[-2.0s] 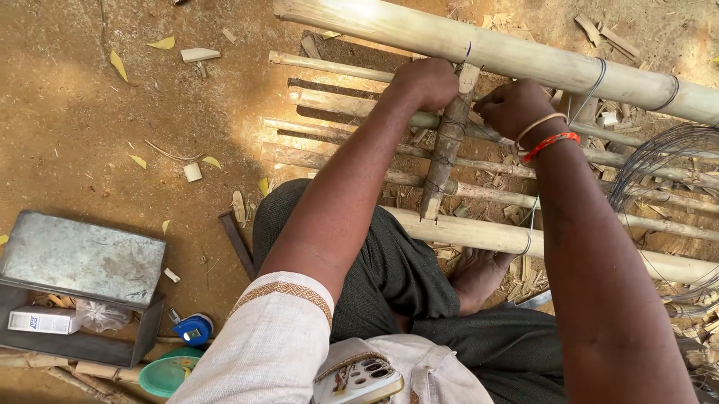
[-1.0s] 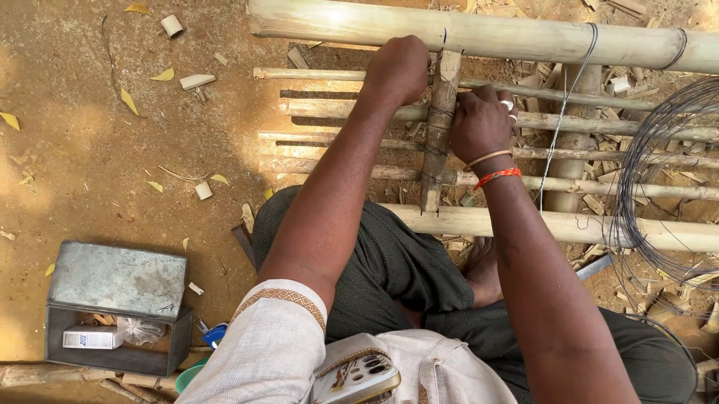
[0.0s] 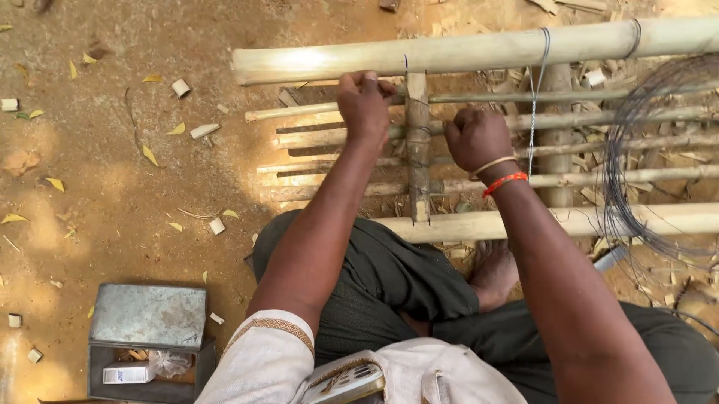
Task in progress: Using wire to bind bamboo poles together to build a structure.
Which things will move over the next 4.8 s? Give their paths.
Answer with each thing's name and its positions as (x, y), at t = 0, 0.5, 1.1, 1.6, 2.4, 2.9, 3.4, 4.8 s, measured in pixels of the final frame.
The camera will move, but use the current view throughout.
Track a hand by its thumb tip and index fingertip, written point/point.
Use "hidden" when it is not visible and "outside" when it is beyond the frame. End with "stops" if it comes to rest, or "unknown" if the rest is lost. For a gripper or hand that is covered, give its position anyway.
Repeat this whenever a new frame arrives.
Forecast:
short piece of binding wire: (420, 103) (435, 106) (423, 97) (419, 104) (435, 113) (435, 115) (429, 114) (412, 102)
left hand: (376, 67)/(378, 69) (433, 76)/(431, 108) (424, 89)/(430, 99) (407, 93)/(405, 98) (425, 88)/(425, 118) (431, 102)/(418, 124) (426, 97)/(416, 119) (415, 97)/(417, 95)
right hand: (446, 115)/(456, 124) (454, 78)/(446, 94) (436, 81)/(433, 112) (439, 102)/(432, 115) (455, 121)/(464, 141) (447, 105)/(448, 128) (443, 121)/(447, 124) (435, 100)/(440, 106)

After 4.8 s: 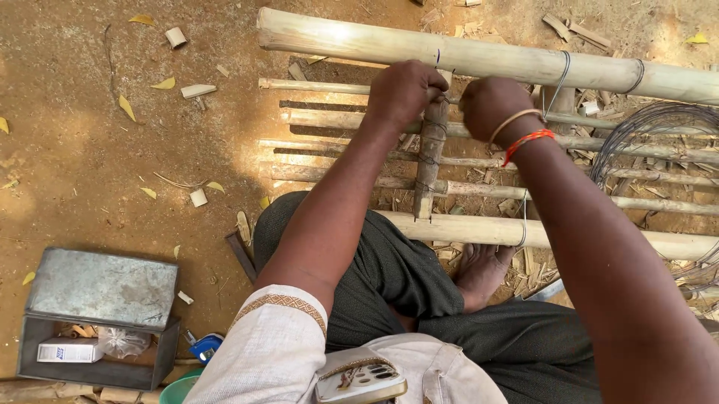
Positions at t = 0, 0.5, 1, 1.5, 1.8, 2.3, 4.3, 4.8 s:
bamboo ladder-like frame: (477, 151) (477, 151) (477, 151) (477, 151) (614, 167) (607, 156) (553, 105) (479, 102)
coil of dark wire: (665, 182) (665, 182) (665, 182) (665, 182) outside outside hidden hidden
short piece of binding wire: (448, 97) (432, 87) (441, 84) (455, 84) (486, 91) (486, 91) hidden hidden
left hand: (443, 91)/(445, 89) (441, 86)/(441, 90) (440, 89)/(436, 88) (443, 74)/(431, 75) (463, 102)/(449, 81) (500, 169)/(465, 159) (437, 140)/(419, 118) (293, 124)/(265, 101)
right hand: (463, 99)/(465, 105) (460, 101)/(464, 101) (442, 94)/(456, 104) (577, 163)/(584, 168) (600, 211)/(649, 196) (592, 190)/(605, 188) unknown

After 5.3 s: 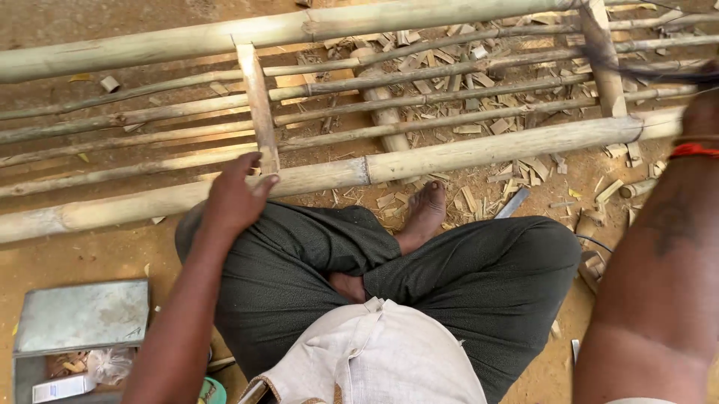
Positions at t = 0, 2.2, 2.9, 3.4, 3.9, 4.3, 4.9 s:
bamboo ladder-like frame: (348, 95) (355, 112) stops
coil of dark wire: (652, 70) (584, 91) stops
long strand of binding wire: hidden (505, 145) (478, 163) (462, 160) (600, 268) (605, 216) (453, 169)
right hand: outside (560, 151)/(562, 147) (449, 180)/(441, 176) (482, 158)/(480, 148) (638, 234)/(628, 227) (592, 224)/(585, 212) (534, 206)/(602, 165)

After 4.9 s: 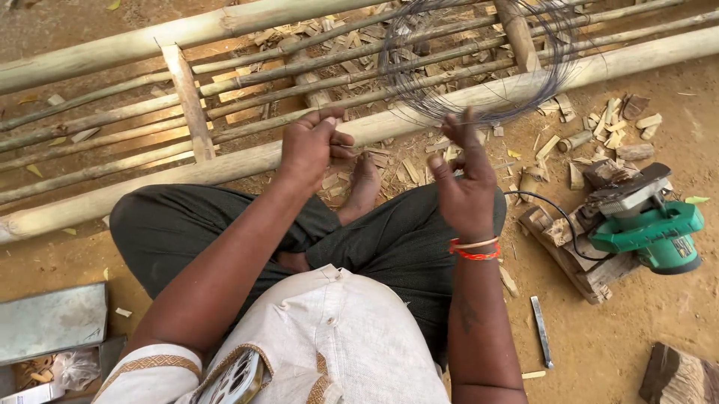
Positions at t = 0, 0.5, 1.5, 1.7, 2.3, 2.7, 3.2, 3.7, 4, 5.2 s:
long strand of binding wire: (376, 140) (371, 113) (310, 162) (292, 147) (290, 155) (278, 135) (298, 156) (286, 154) (277, 150) (235, 143)
left hand: (335, 124)/(348, 114) (113, 178)/(125, 164) unknown
right hand: (436, 153)/(476, 105) outside (332, 167)/(327, 161) (348, 153)/(335, 140) (313, 162)/(305, 158) (316, 145)/(311, 140) (343, 147)/(339, 145) (312, 145)/(309, 145) (301, 148)/(301, 151) (247, 138)/(255, 138)

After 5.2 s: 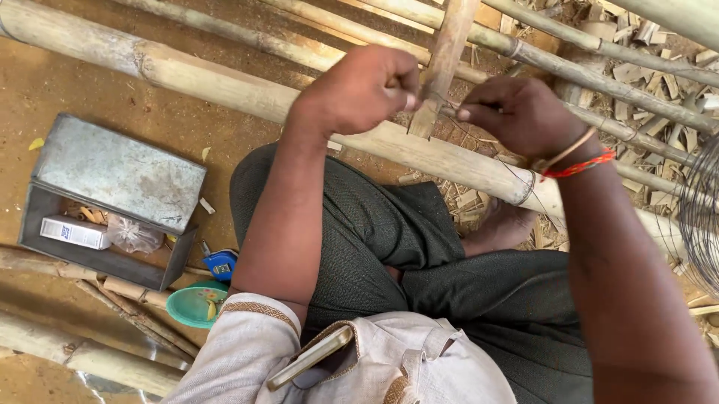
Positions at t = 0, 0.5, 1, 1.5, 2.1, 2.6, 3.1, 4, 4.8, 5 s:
long strand of binding wire: (440, 103) (440, 96) (436, 96) (432, 85) (425, 85) (423, 88) (433, 110) (428, 94) (463, 93) (445, 106)
left hand: (418, 96)/(414, 97) (400, 88)/(405, 95) (397, 90)/(401, 93) (415, 65)/(407, 75) (392, 37)/(402, 51) (395, 32)/(407, 48) (417, 38)/(427, 54) (430, 60)/(438, 52) (451, 111)/(453, 101) (432, 104)/(431, 108)
right hand: (458, 108)/(462, 108) (507, 113)/(503, 117) (440, 131)/(450, 131) (463, 136)/(477, 128) (440, 125)/(429, 121) (443, 125)/(436, 121) (452, 109)/(454, 121) (426, 113)/(433, 107) (450, 89)/(465, 115) (459, 117)/(460, 123)

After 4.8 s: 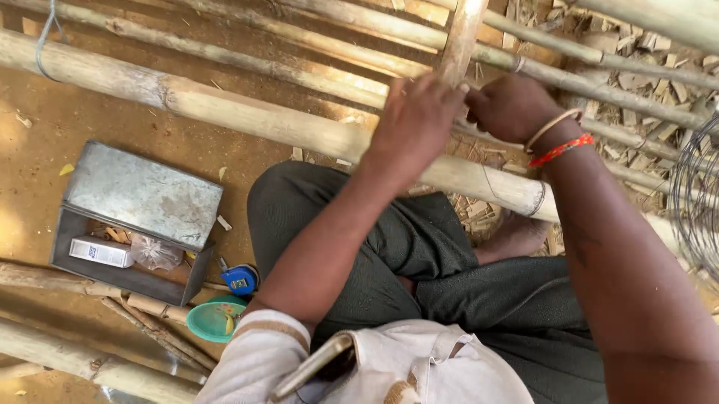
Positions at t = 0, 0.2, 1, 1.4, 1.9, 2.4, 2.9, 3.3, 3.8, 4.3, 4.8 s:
long strand of binding wire: (466, 103) (448, 116) (446, 108) (447, 106) (447, 122) (441, 113) (434, 106) (434, 108) (464, 113) (470, 99) (453, 117)
left hand: (455, 121)/(456, 111) (436, 114)/(435, 118) (441, 114)/(432, 134) (441, 123)/(429, 135) (449, 114)/(430, 126) (436, 117)/(446, 105) (444, 109)/(436, 109) (442, 106)/(433, 108) (459, 102)/(432, 99) (470, 52)/(457, 78) (427, 81)/(425, 93)
right hand: (453, 99)/(468, 124) (462, 126)/(463, 132) (445, 102)/(450, 120) (463, 97)/(462, 117) (460, 118)/(454, 135) (448, 122)/(449, 140) (453, 106)/(455, 112) (443, 103)/(444, 107) (495, 106)/(491, 117) (502, 144)/(495, 124) (480, 125)/(472, 118)

